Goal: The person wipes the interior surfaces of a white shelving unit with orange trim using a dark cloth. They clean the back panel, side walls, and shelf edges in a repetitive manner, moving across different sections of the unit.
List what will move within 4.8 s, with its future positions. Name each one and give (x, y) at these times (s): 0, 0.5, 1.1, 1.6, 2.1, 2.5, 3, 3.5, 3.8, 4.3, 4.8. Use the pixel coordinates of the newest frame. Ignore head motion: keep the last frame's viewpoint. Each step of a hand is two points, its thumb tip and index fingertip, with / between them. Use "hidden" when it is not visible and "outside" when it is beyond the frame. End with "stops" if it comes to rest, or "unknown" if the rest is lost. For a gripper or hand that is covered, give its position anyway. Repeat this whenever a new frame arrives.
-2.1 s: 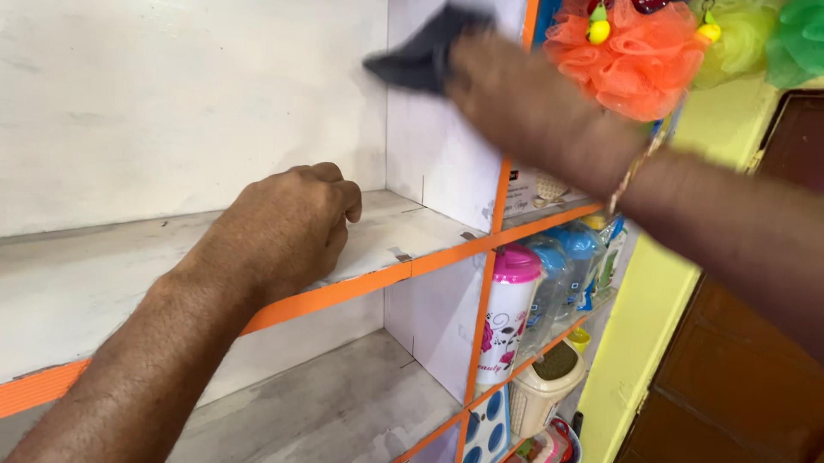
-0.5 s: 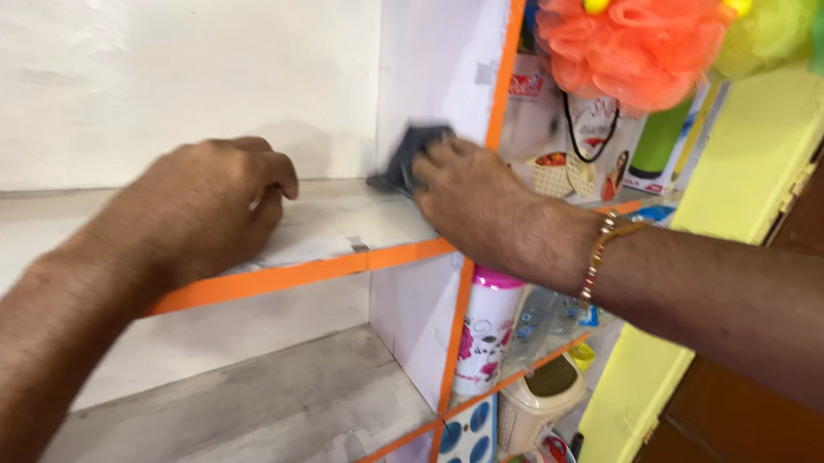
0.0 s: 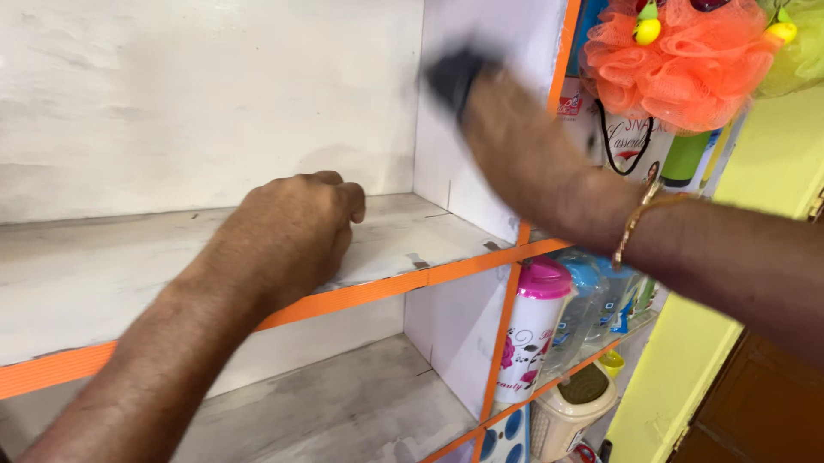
dark grey cloth: (455, 75) (415, 10) (405, 126) (379, 12) (378, 209) (348, 214) (369, 228) (357, 219) (314, 227) (430, 213) (343, 227)
left hand: (330, 215)/(345, 221) (318, 227)/(340, 225) (322, 229)/(347, 220) (310, 228)/(326, 239) (317, 220)/(330, 222) (273, 194)/(304, 201) (228, 194)/(248, 216) (234, 207)/(249, 227) (228, 198)/(260, 200) (437, 224)/(447, 217) (431, 203)/(430, 197)
right hand: (488, 155)/(475, 135) (456, 85)/(454, 56) (435, 130)/(427, 111) (428, 33)/(420, 10) (395, 181)/(385, 166) (347, 206)/(363, 201) (362, 240)/(373, 235) (369, 226)/(387, 221) (374, 165)/(382, 156) (471, 155)/(453, 135) (481, 165)/(467, 152)

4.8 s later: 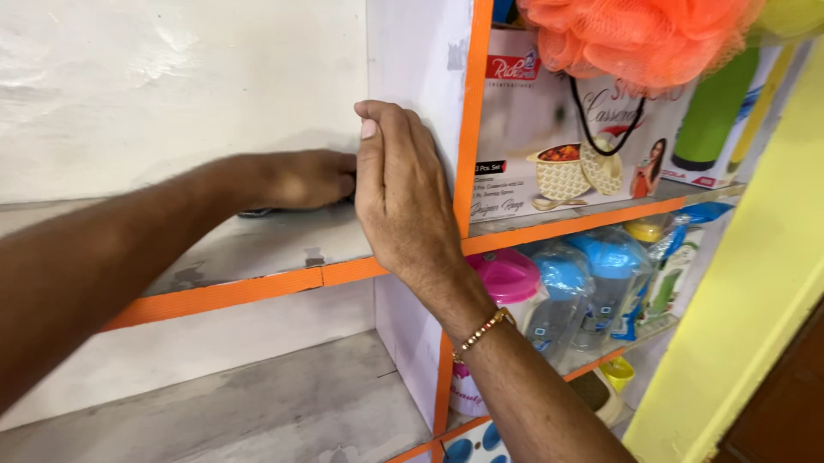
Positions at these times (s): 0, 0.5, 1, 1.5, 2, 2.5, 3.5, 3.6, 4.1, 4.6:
dark grey cloth: (264, 211) (288, 214) (319, 218) (294, 212) (347, 274) (343, 263) (353, 233) (321, 245) (220, 260) (140, 284)
left hand: (364, 185)/(375, 178) (397, 208)/(390, 198) (339, 244)/(324, 232) (286, 176)/(312, 143) (257, 172)/(285, 135) (103, 243)/(145, 220) (97, 228)/(132, 224) (93, 222)/(135, 222) (58, 219)/(120, 195) (29, 214)/(96, 172)
right hand: (377, 132)/(367, 117) (382, 131)/(369, 116) (332, 218)/(339, 193) (355, 216)/(305, 150) (338, 231)/(346, 207) (318, 214)/(305, 195) (338, 223)/(345, 208) (303, 230)/(319, 229) (187, 249)/(221, 249) (112, 326)/(117, 277)

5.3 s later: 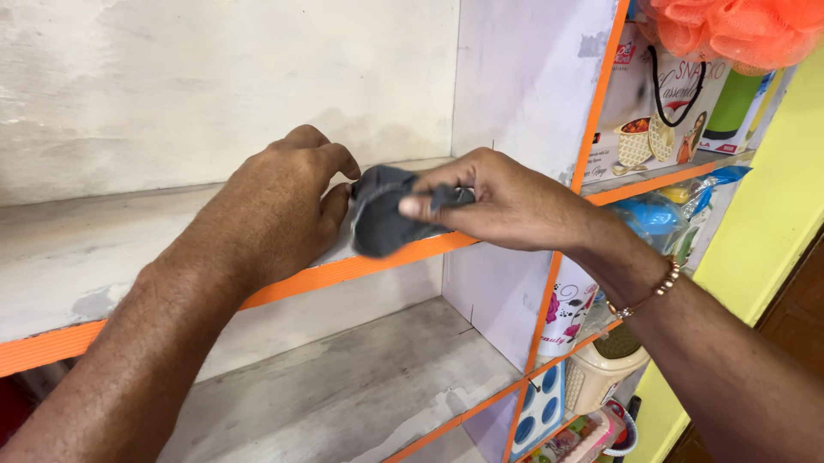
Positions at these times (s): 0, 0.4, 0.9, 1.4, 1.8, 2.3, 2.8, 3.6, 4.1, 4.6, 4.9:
dark grey cloth: (393, 210) (401, 205) (394, 200) (382, 181) (436, 150) (314, 184) (209, 198) (334, 173) (452, 188) (468, 192) (225, 234)
left hand: (339, 201)/(348, 178) (341, 202)/(355, 177) (346, 198)/(355, 177) (335, 185)/(350, 175) (335, 193)/(346, 182) (238, 139)/(256, 108) (85, 192)/(134, 137) (119, 202)/(169, 187) (79, 210)/(146, 180) (103, 217)/(161, 181) (86, 202)/(132, 164)
right hand: (405, 212)/(408, 217) (417, 191)/(387, 170) (434, 226)/(416, 226) (408, 194)/(380, 188) (459, 156)/(452, 150) (297, 173)/(293, 176) (247, 194)/(226, 198) (337, 198)/(316, 185) (443, 197)/(468, 230) (449, 198)/(465, 222) (219, 160)/(242, 136)

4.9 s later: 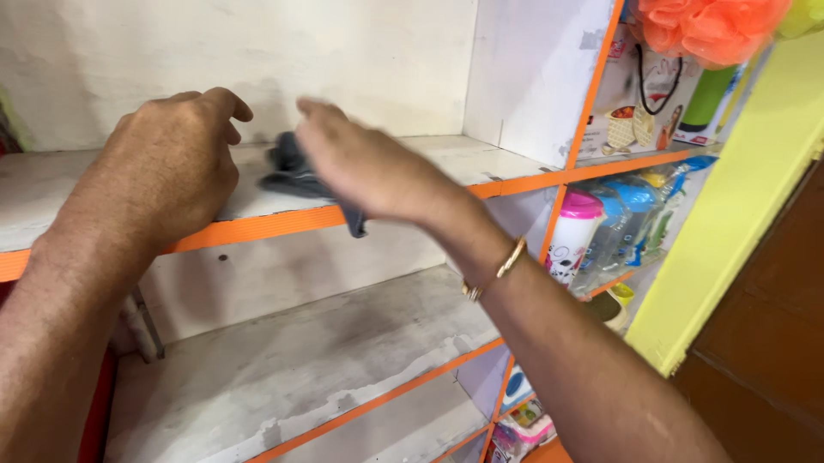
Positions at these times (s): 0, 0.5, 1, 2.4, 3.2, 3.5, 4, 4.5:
dark grey cloth: (303, 177) (301, 160) hidden (92, 168) (21, 170) outside (41, 185) (63, 146)
left hand: (203, 145)/(232, 119) (346, 186)/(322, 189) (361, 164)/(349, 148) outside outside outside outside outside
right hand: (313, 117)/(313, 103) (355, 103)/(335, 76) (370, 122)/(347, 102) (116, 190)/(116, 163) (14, 185)/(26, 182) outside (36, 136)/(102, 141) (92, 166)/(99, 159)

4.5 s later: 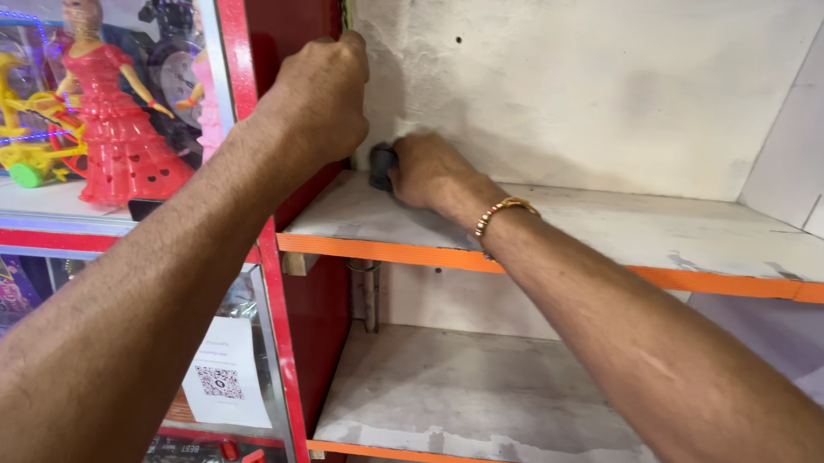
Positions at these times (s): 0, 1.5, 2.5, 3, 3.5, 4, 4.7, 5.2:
dark grey cloth: (382, 165) (373, 222) (357, 226) (366, 222) (443, 205) (468, 195) (424, 213) (445, 176)
left hand: (342, 106)/(350, 69) (337, 185)/(332, 177) (323, 190)/(330, 184) (348, 164)/(360, 172) (373, 175)/(414, 129) (373, 166)/(419, 129) (373, 161)/(402, 126) (362, 165)/(401, 134)
right hand: (394, 181)/(396, 176) (390, 229)/(369, 224) (382, 244)/(360, 225) (383, 239)/(349, 200) (473, 220)/(440, 196) (489, 186)/(491, 184) (441, 231)/(422, 197) (441, 188)/(440, 190)

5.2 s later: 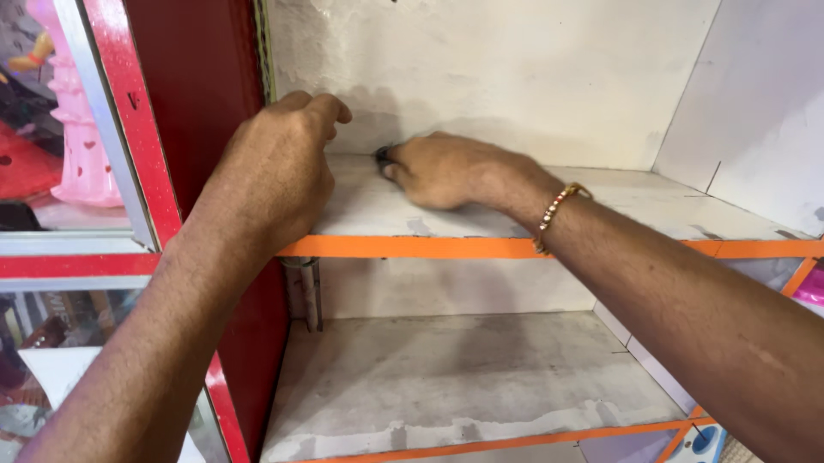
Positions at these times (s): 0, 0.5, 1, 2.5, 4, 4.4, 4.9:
dark grey cloth: (386, 161) (335, 157) hidden (431, 197) (542, 211) (662, 196) (581, 195)
left hand: (291, 153)/(333, 115) (299, 168)/(330, 116) (344, 157)/(371, 162) (360, 172)/(409, 113) (379, 160)/(405, 151) (399, 154)/(407, 151) (410, 147)/(427, 151)
right hand: (384, 175)/(382, 177) (343, 170)/(339, 174) (484, 166)/(496, 175) (454, 196)/(462, 211) (567, 227)/(535, 222) (687, 208)/(675, 219) (581, 212)/(545, 189)

